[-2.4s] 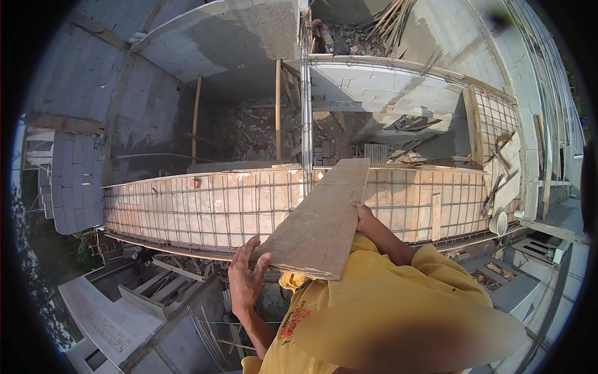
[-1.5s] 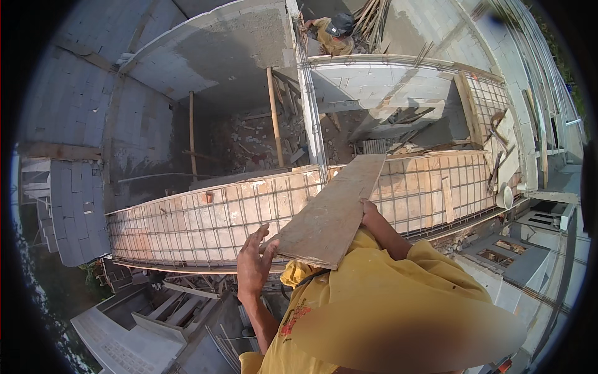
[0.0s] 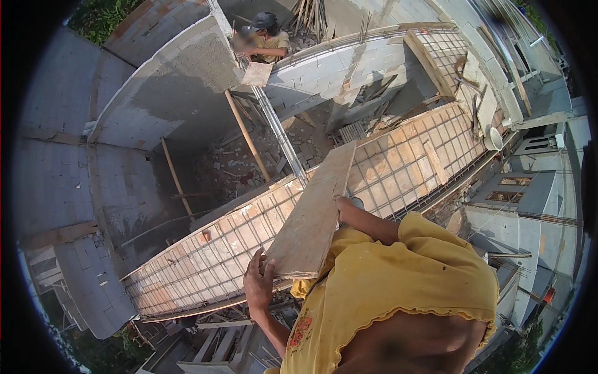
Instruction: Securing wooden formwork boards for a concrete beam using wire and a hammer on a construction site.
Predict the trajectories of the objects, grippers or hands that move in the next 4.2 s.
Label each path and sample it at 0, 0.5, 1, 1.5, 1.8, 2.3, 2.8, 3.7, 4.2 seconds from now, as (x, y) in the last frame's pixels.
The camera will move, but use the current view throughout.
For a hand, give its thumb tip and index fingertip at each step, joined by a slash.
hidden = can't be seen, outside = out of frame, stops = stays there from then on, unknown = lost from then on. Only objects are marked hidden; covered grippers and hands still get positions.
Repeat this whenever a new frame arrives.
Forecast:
long plywood board: (316, 208) (315, 210) (315, 208) (314, 206) (313, 201) (314, 187) (308, 187) (303, 229) (308, 228)
left hand: (272, 262)/(261, 251) (268, 266)/(256, 256) (266, 263)/(255, 252) (303, 264)/(286, 245) (313, 255)/(298, 235) (306, 241)/(299, 231) (288, 247)/(284, 242) (305, 246)/(305, 242) (310, 244)/(309, 240)
right hand: (332, 195)/(328, 197) (331, 196)/(328, 198) (328, 194)/(328, 199) (324, 200)/(323, 205) (322, 200)/(321, 206) (298, 233)/(301, 231) (297, 225)/(298, 225) (323, 184)/(323, 173) (302, 178)/(301, 167)

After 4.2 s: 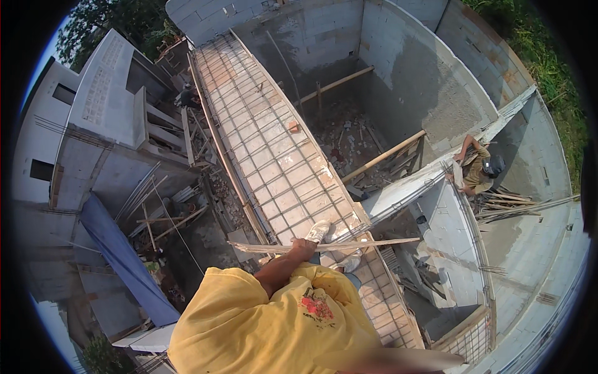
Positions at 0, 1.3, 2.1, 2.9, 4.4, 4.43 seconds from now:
long plywood board: (327, 247) (342, 235) (351, 239) stops
left hand: (311, 250)/(313, 247) (301, 227)/(309, 223) (301, 235)/(308, 229) (301, 231)/(310, 227) (300, 231)/(305, 229) (300, 231)/(305, 229)
right hand: (374, 238)/(381, 233) (328, 304)/(331, 307) (306, 309)/(309, 312) (313, 306)/(317, 309) (329, 306)/(336, 308) (329, 305)/(336, 307)

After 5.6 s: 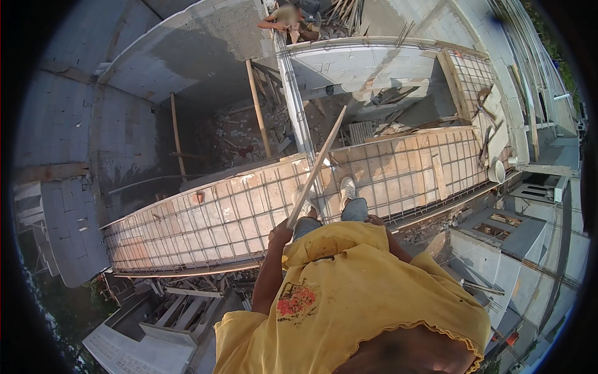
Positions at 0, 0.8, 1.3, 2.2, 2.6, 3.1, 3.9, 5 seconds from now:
long plywood board: (308, 185) (309, 184) (306, 192) (307, 196) (311, 200) (308, 210) (300, 202) (300, 199)
left hand: (290, 228)/(289, 220) (291, 229)/(292, 221) (292, 230)/(292, 223) (295, 233)/(296, 223) (303, 250)/(298, 240) (303, 249)/(299, 240) (291, 226)/(291, 219) (300, 225)/(297, 215)
right hand: (366, 218)/(373, 209) (369, 214)/(374, 203) (370, 218)/(374, 207) (351, 263)/(344, 249) (367, 270)/(364, 268) (379, 269)/(367, 260) (350, 202)/(338, 186) (312, 201)/(317, 208)

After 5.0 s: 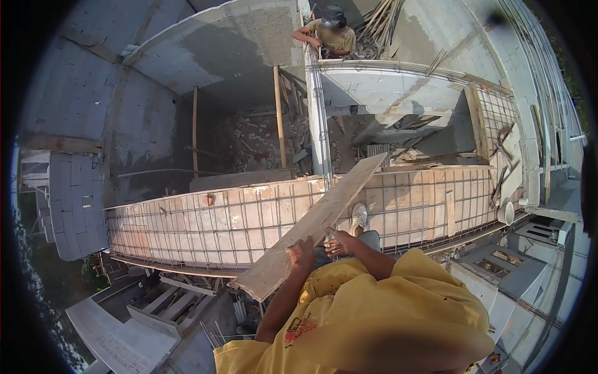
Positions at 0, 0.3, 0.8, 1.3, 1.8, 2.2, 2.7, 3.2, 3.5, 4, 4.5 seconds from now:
long plywood board: (315, 223) (319, 222) (323, 220) (348, 198) (370, 195) (357, 207) (350, 214) (344, 208) (348, 201) (375, 207) (451, 202)
left hand: (311, 248)/(310, 238) (315, 250)/(313, 240) (217, 272)/(203, 260) (299, 326)/(304, 322) (291, 333)/(295, 333) (287, 339)/(290, 343) (287, 340)/(294, 341) (267, 311)/(275, 312) (261, 266)/(260, 253) (271, 240)/(261, 217) (425, 251)/(414, 193)
right hand: (326, 227)/(329, 234) (317, 229)/(315, 236) (343, 210)/(339, 212) (379, 190)/(373, 191) (393, 193)/(381, 195) (385, 200)/(374, 201) (379, 205)/(371, 205) (372, 195)/(365, 196) (380, 189)/(372, 189) (412, 201)/(404, 198) (449, 187)/(441, 186)

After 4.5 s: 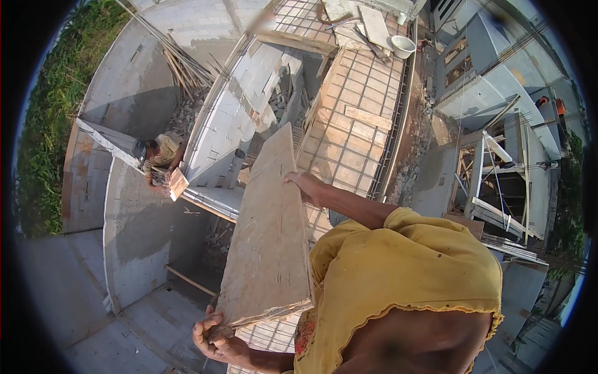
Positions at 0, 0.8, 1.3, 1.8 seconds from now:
long plywood board: (269, 220) (289, 115) (338, 67) (332, 55)
left hand: (223, 345)/(196, 321) (139, 182)/(128, 161) (247, 13)/(232, 9) (296, 6)/(283, 10)
right hand: (283, 177)/(280, 182) (328, 104)/(317, 107) (362, 83)/(349, 88) (352, 72)/(341, 81)

